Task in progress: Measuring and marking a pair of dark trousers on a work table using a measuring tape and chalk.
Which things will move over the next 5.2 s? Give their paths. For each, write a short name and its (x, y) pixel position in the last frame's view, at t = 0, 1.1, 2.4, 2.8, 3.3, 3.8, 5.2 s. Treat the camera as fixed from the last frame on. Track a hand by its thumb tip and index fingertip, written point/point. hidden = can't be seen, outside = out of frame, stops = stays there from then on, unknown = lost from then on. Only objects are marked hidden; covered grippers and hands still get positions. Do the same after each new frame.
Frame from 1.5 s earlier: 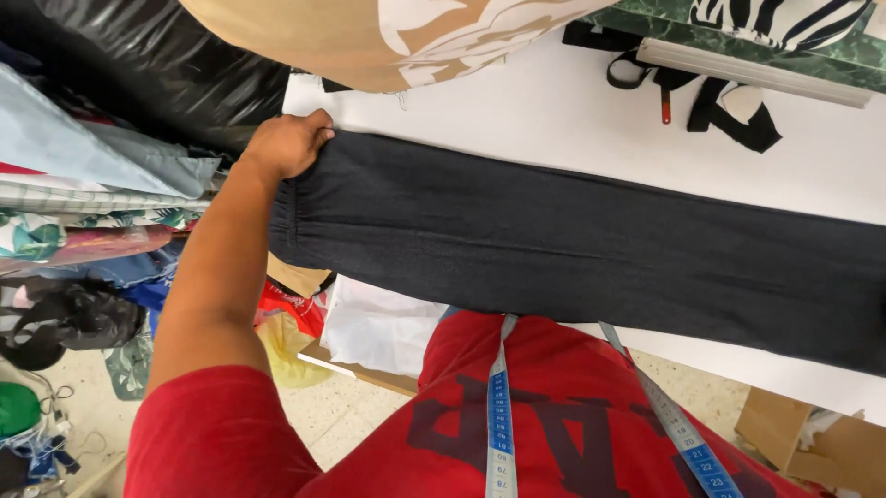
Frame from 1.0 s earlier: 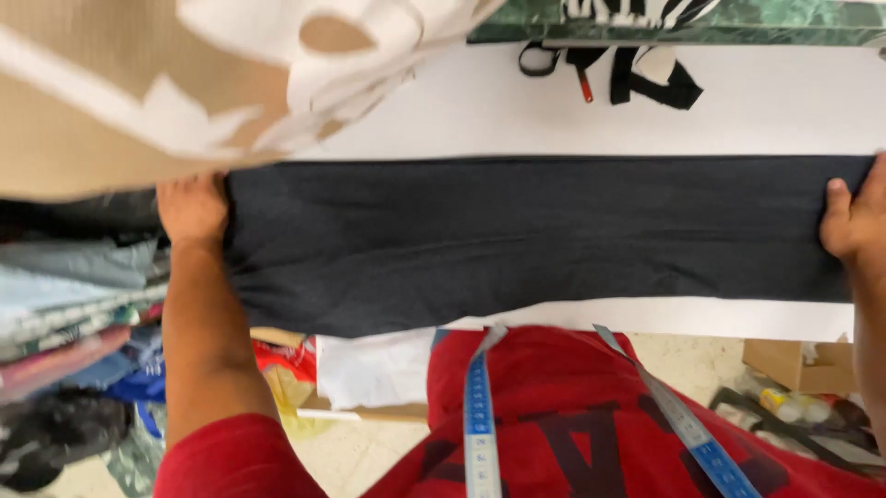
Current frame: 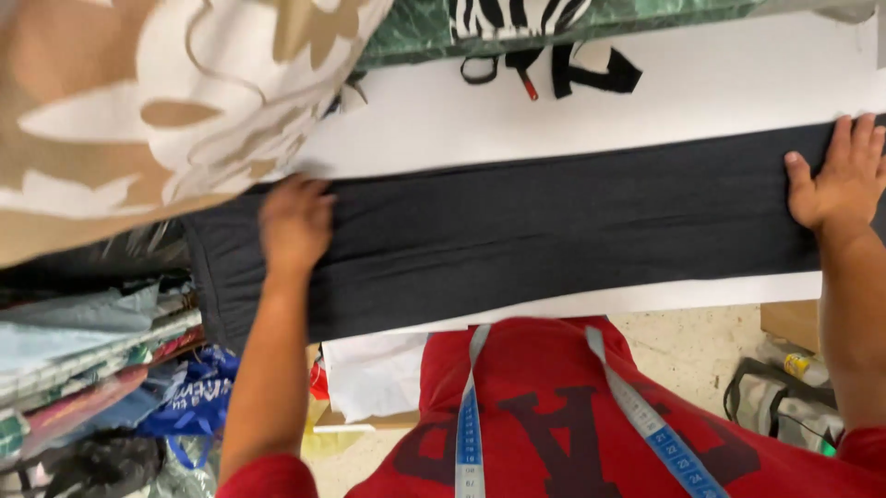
dark trousers: (533, 232) (507, 231) (479, 235) (532, 231) (573, 226) (601, 226) (555, 227)
left hand: (325, 197)/(324, 184) (424, 159)/(420, 159) (575, 163)/(562, 144) (614, 143)/(611, 139) (736, 149)/(743, 128) (751, 182)/(736, 136) (641, 287)/(645, 252)
right hand: (793, 154)/(848, 117) (792, 155)/(846, 118) (827, 145)/(885, 105) (859, 143)/outside outside (807, 189)/(832, 132) (869, 234)/(876, 213)

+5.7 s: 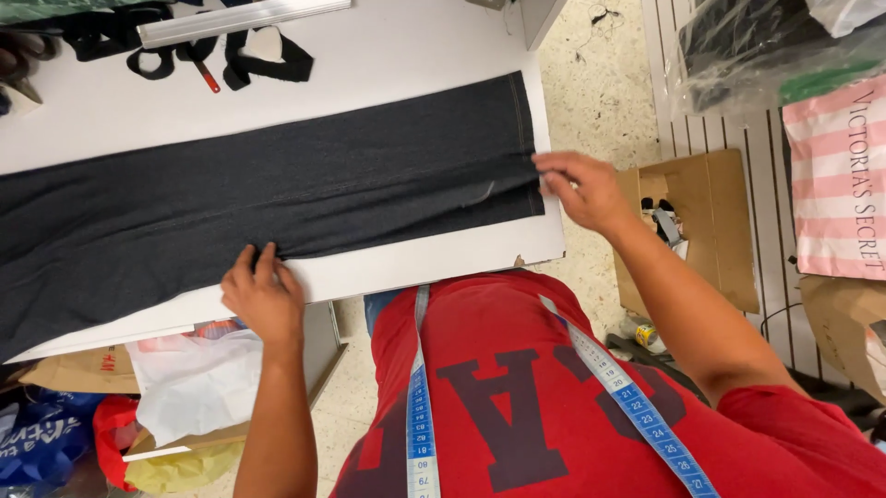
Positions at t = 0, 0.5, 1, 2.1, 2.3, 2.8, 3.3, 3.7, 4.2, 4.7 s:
left hand: (275, 266)/(273, 248) (196, 252)/(201, 250) (251, 273)/(249, 272) (523, 228)/(527, 223) (523, 225)/(528, 220) (489, 100)/(486, 71) (514, 91)/(510, 84) (508, 82)/(513, 67) (511, 87)/(512, 74) (513, 101)/(506, 91)
right hand: (547, 173)/(536, 166) (530, 133)/(527, 119) (534, 211)/(527, 210) (500, 87)/(500, 81) (495, 81)/(504, 67) (520, 129)/(531, 113) (511, 148)/(523, 131) (505, 155)/(519, 111) (525, 170)/(539, 155) (493, 174)/(496, 143)

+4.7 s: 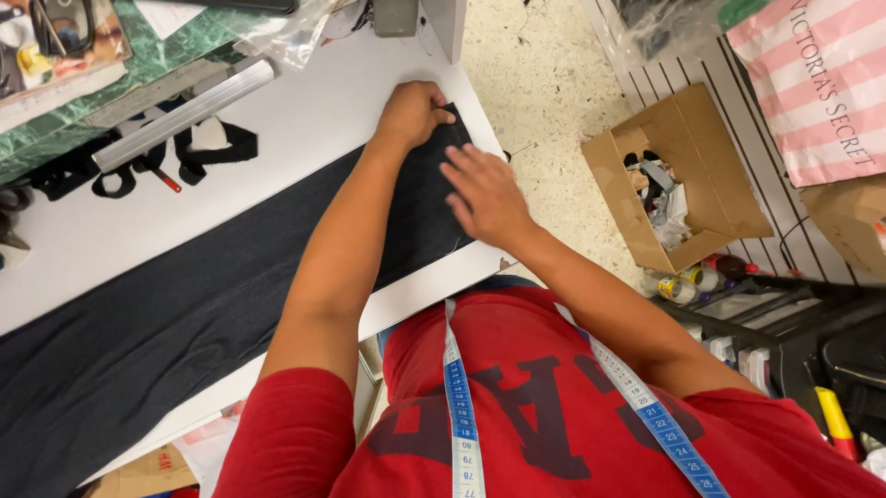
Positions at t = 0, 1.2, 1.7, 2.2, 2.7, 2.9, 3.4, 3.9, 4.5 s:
dark trousers: (205, 307) (222, 289) (209, 299) (195, 316) (199, 323) (202, 321) (218, 312) (200, 325) (188, 326)
left hand: (452, 119)/(443, 111) (446, 110)/(441, 107) (442, 115)/(442, 108) (444, 159)/(449, 136) (450, 132)/(458, 127) (435, 104)/(441, 106) (456, 113)/(437, 88) (487, 251)/(476, 215) (296, 209)/(293, 208)
right hand: (450, 196)/(442, 168) (464, 162)/(481, 129) (447, 160)/(472, 128) (432, 162)/(460, 166) (467, 200)/(466, 188) (486, 220)/(484, 214) (496, 220)/(511, 196) (421, 188)/(412, 140) (418, 198)/(413, 143)

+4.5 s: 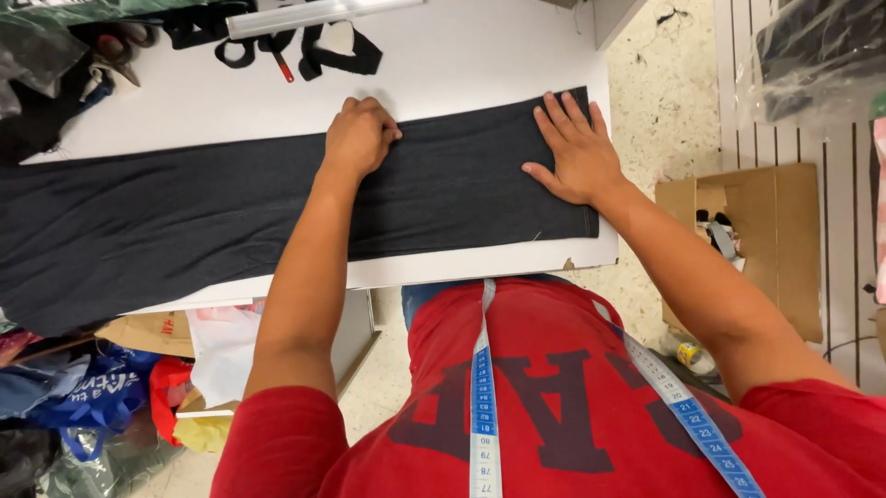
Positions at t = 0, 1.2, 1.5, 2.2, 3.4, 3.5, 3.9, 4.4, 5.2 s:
dark trousers: (263, 208) (273, 211) (277, 210) (303, 216) (317, 233) (314, 234) (289, 225) (238, 222) (236, 213)
left hand: (394, 136)/(392, 134) (506, 151)/(489, 109) (529, 154)/(515, 109) (544, 248)/(554, 230) (491, 303)/(480, 280) (434, 311)/(426, 293) (203, 307)/(209, 303) (181, 294)/(191, 312) (227, 276)/(233, 272)
right hand: (522, 166)/(536, 110) (523, 171)/(535, 114) (532, 166)/(545, 108) (555, 172)/(551, 133) (535, 202)/(540, 146) (529, 220)/(536, 158) (527, 203)/(532, 144) (522, 197)/(523, 139) (539, 231)/(531, 231)

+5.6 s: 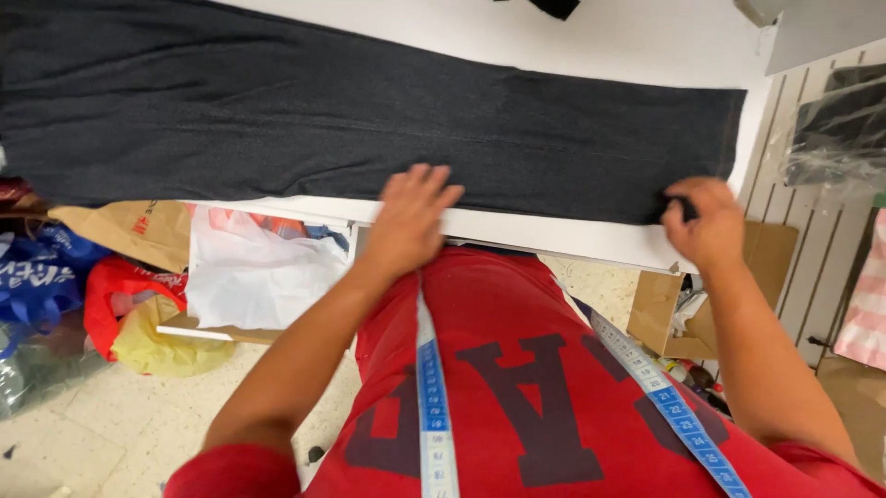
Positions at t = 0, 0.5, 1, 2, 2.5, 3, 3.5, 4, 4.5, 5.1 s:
dark trousers: (367, 118) (392, 123) (394, 122) (405, 125) (403, 119) (390, 118) (409, 118) (404, 116) (369, 113) (407, 105)
left hand: (440, 221)/(457, 186) (496, 228)/(501, 186) (345, 212)/(302, 183) (84, 11)/outside outside outside (307, 26)/(300, 12) (373, 48)/(373, 40) (505, 70)/(499, 50) (578, 99)/(593, 60)
right hand: (674, 206)/(668, 188) (666, 180)/(694, 139) (661, 172)/(689, 127) (674, 172)/(702, 124) unknown

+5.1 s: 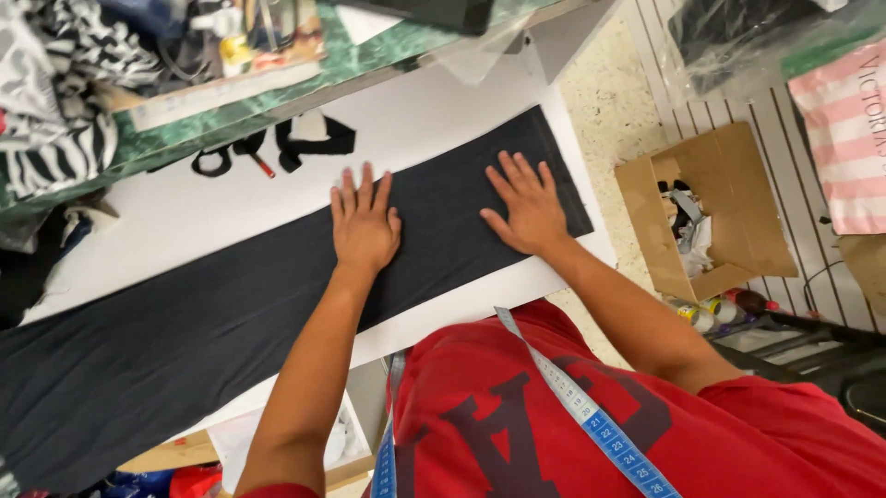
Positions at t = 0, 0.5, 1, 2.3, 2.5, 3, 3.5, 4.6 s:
dark trousers: (256, 307) (302, 293) (292, 302) (305, 291) (309, 293) (306, 292) (312, 288) (308, 297)
left hand: (399, 209)/(394, 173) (536, 164)/(526, 124) (518, 130)/(513, 94) (538, 130)/(540, 120) (536, 124)/(535, 113) (540, 109)/(542, 113) (544, 110)/(545, 111) (569, 266)/(574, 232)
right hand: (482, 213)/(487, 169) (538, 248)/(555, 199) (535, 158)/(533, 128) (539, 140)/(539, 108) (541, 137)/(544, 117) (543, 125)/(551, 118) (549, 132)/(551, 97) (567, 173)/(555, 153)

